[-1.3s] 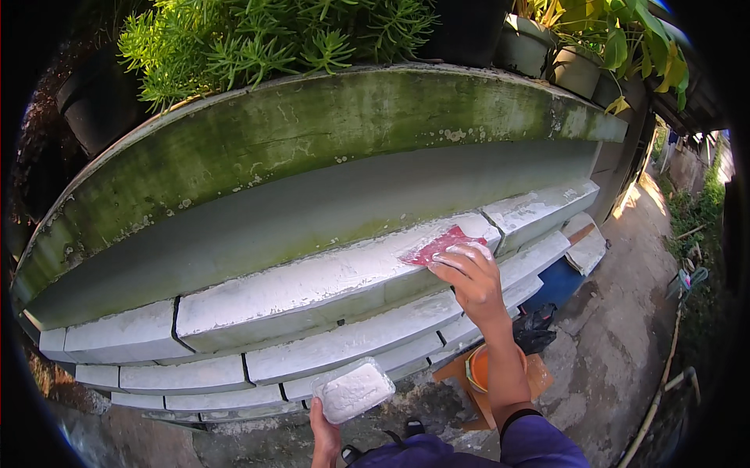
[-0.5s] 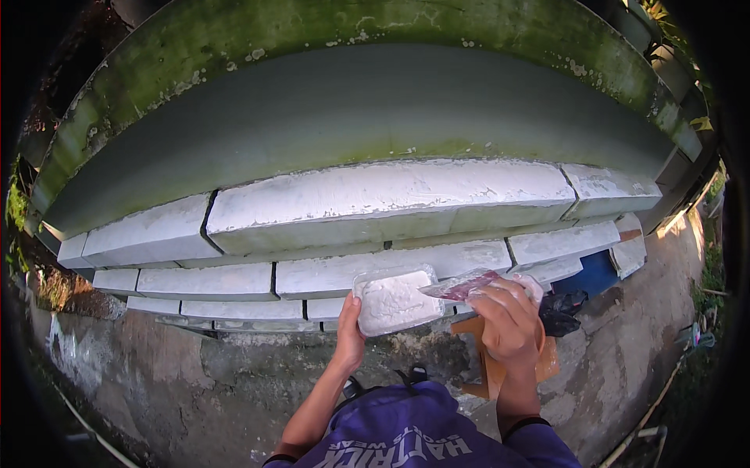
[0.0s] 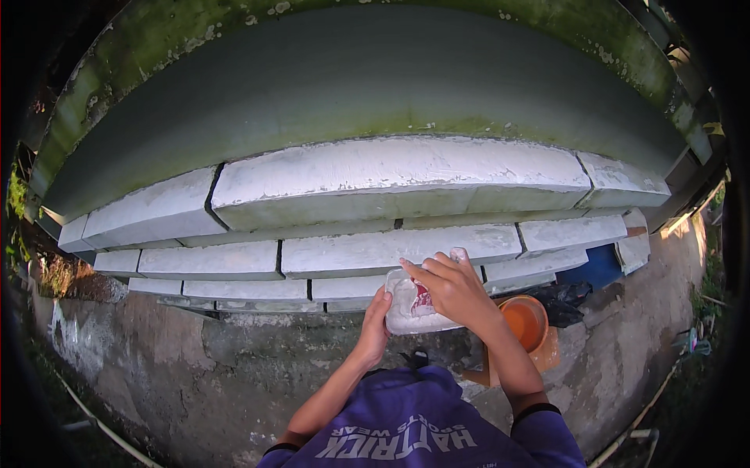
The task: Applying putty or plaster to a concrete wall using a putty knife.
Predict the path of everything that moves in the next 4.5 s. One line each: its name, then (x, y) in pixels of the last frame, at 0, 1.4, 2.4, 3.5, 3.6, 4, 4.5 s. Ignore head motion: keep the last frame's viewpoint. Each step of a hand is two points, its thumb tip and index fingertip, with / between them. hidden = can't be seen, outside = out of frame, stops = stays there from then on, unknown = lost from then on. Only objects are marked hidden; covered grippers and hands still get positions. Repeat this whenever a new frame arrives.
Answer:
red putty knife: (424, 292) (460, 284) (540, 168) (529, 168) (535, 173) (528, 172) (514, 180)
left hand: (385, 292)/(394, 280) (387, 301)/(395, 289) (382, 305)/(390, 292) (378, 307)/(385, 296) (375, 310)/(382, 298) (371, 308)/(383, 298) (364, 310)/(374, 300)
right hand: (428, 283)/(402, 260) (473, 252)/(463, 240) (545, 120)/(539, 113) (527, 202)/(524, 182) (532, 211)/(528, 191) (516, 202)/(517, 186) (476, 198)/(480, 183)

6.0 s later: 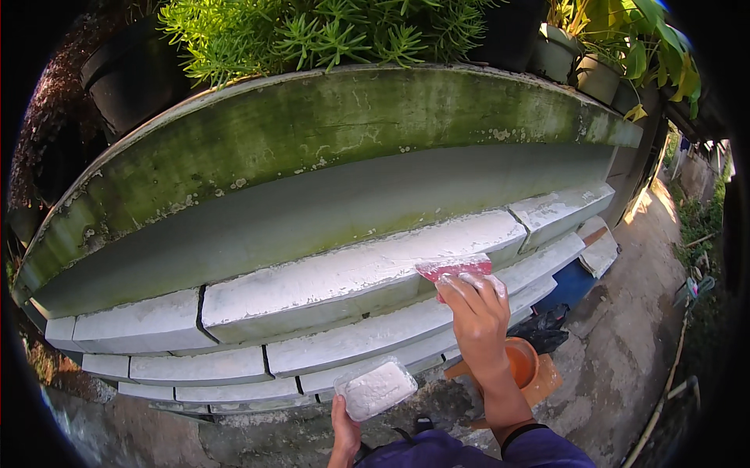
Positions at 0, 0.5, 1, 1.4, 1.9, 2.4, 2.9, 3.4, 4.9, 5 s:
red putty knife: (456, 269) (495, 262) (501, 242) (484, 241) (479, 230) (474, 232) (477, 230) (481, 232) (475, 248) (476, 249)
clear plastic tub of white putty: hidden (378, 387) (382, 388) (382, 389) (385, 386) (385, 387) (385, 388) (386, 388) (402, 381) (403, 381)
right hand: (446, 300)/(443, 286) (492, 289)/(489, 279) (520, 246)/(512, 232) (500, 238)/(490, 230) (492, 217)/(480, 208) (487, 218)/(477, 209) (491, 213)/(484, 204) (492, 214)/(487, 207) (485, 273)/(485, 268) (484, 276)/(484, 271)

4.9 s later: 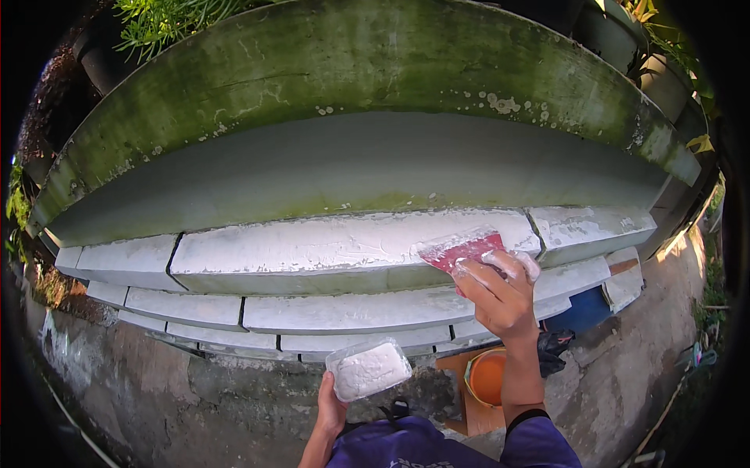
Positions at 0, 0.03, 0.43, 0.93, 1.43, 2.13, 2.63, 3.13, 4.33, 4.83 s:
red putty knife: (463, 252) (463, 253) (467, 239) (464, 240) (473, 250) (484, 236) (471, 255) (474, 261) (455, 258) (452, 271)
clear plastic tub of white putty: (368, 369) (369, 369) (369, 364) (367, 363) (360, 361) (360, 362) (357, 366) (346, 365) hidden (345, 367)
left hand: (325, 373)/(341, 363) (326, 374)/(342, 364) (328, 370)/(341, 360) (325, 367)/(338, 356) (316, 363)/(335, 353) (315, 363)/(334, 352) (314, 367)/(331, 357) (304, 367)/(322, 357) unknown
right hand: (468, 285)/(467, 280) (466, 288)/(465, 283) (495, 216)/(488, 199) (477, 197)/(473, 186) (487, 206)/(487, 197) (509, 213)/(499, 203) (483, 291)/(467, 278) (485, 292)/(470, 285) (458, 301)/(446, 293) (447, 307)/(440, 302)

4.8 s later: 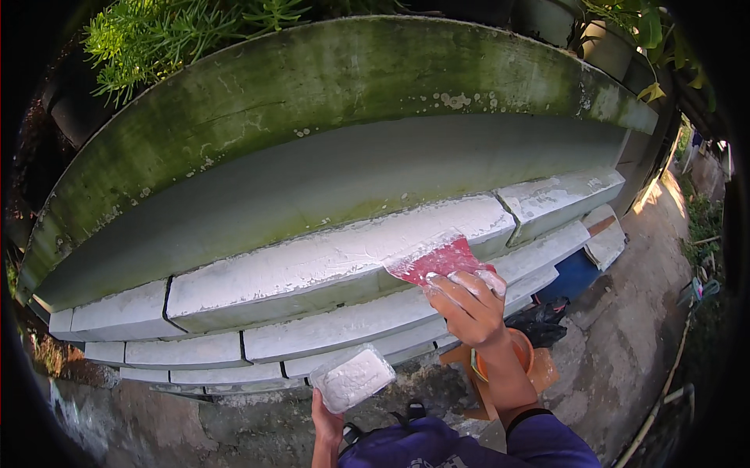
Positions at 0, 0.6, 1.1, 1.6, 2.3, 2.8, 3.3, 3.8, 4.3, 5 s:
red putty knife: (436, 261) (449, 234) (433, 236) (417, 254) (371, 249) (353, 276) (344, 294) (367, 318) (382, 382) (393, 374)
clear plastic tub of white putty: (353, 378) (367, 376) (370, 384) (373, 392) (349, 403) (325, 403) (323, 404) (343, 399) (364, 392) (376, 380)
right hand: (438, 297)/(431, 292) (446, 274)/(439, 265) (434, 282)/(426, 269) (411, 300)/(405, 285) (370, 288)/(360, 275) (350, 313)/(343, 303) (333, 325)/(326, 317) (374, 362)/(367, 358) (411, 382)/(401, 368) (404, 375)/(393, 363)

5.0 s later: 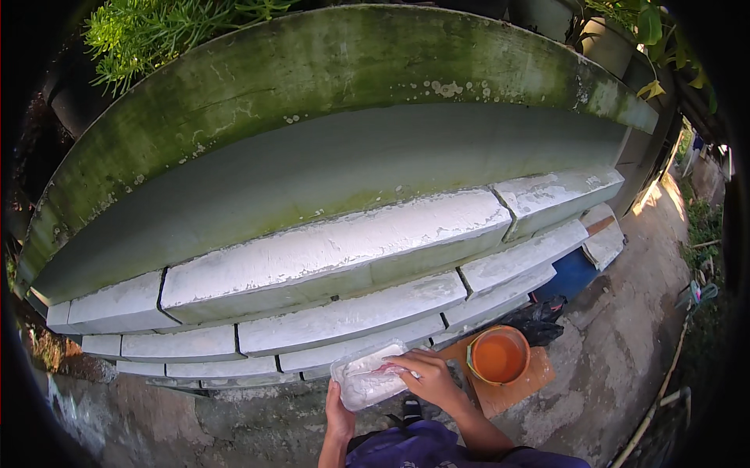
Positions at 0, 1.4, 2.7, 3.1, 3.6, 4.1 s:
red putty knife: (387, 370) (395, 350) (465, 237) (457, 259) (453, 265) (426, 278)
clear plastic tub of white putty: (370, 376) (358, 387) stops
left hand: (330, 382)/(344, 368) (317, 396)/(324, 379) (322, 390)/(333, 374) unknown
right hand: (398, 371)/(387, 359) (420, 347)/(424, 337) (499, 239)/(509, 235) (487, 273)/(500, 273) (483, 284)/(492, 283) (451, 303)/(455, 303)

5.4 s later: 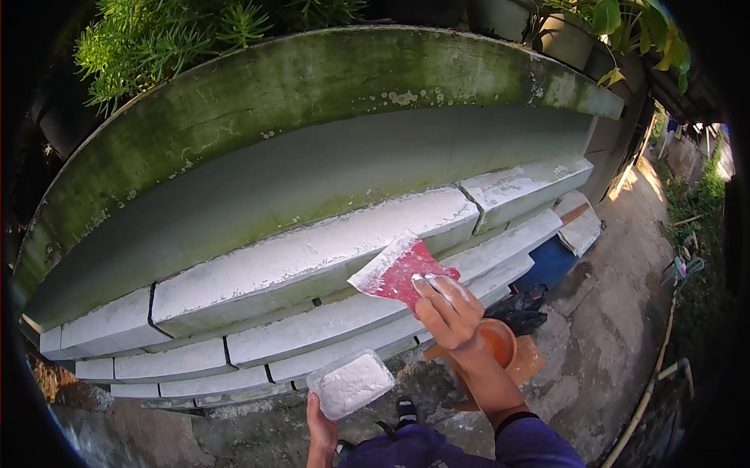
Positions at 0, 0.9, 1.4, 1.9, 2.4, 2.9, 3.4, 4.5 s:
red putty knife: (400, 271) (392, 273) (432, 237) (435, 246) (476, 238) (469, 232) (462, 229) (434, 327)
clear plastic tub of white putty: (350, 384) (349, 388) (351, 386) (350, 385) (353, 385) (356, 384) (361, 382) (369, 361)
right hand: (419, 298)/(423, 298) (435, 282)/(433, 282) (459, 261)/(457, 258) (454, 269)/(459, 268) (499, 255)/(503, 260) (496, 252)/(499, 254) (494, 251)/(498, 248) (456, 330)/(465, 323)

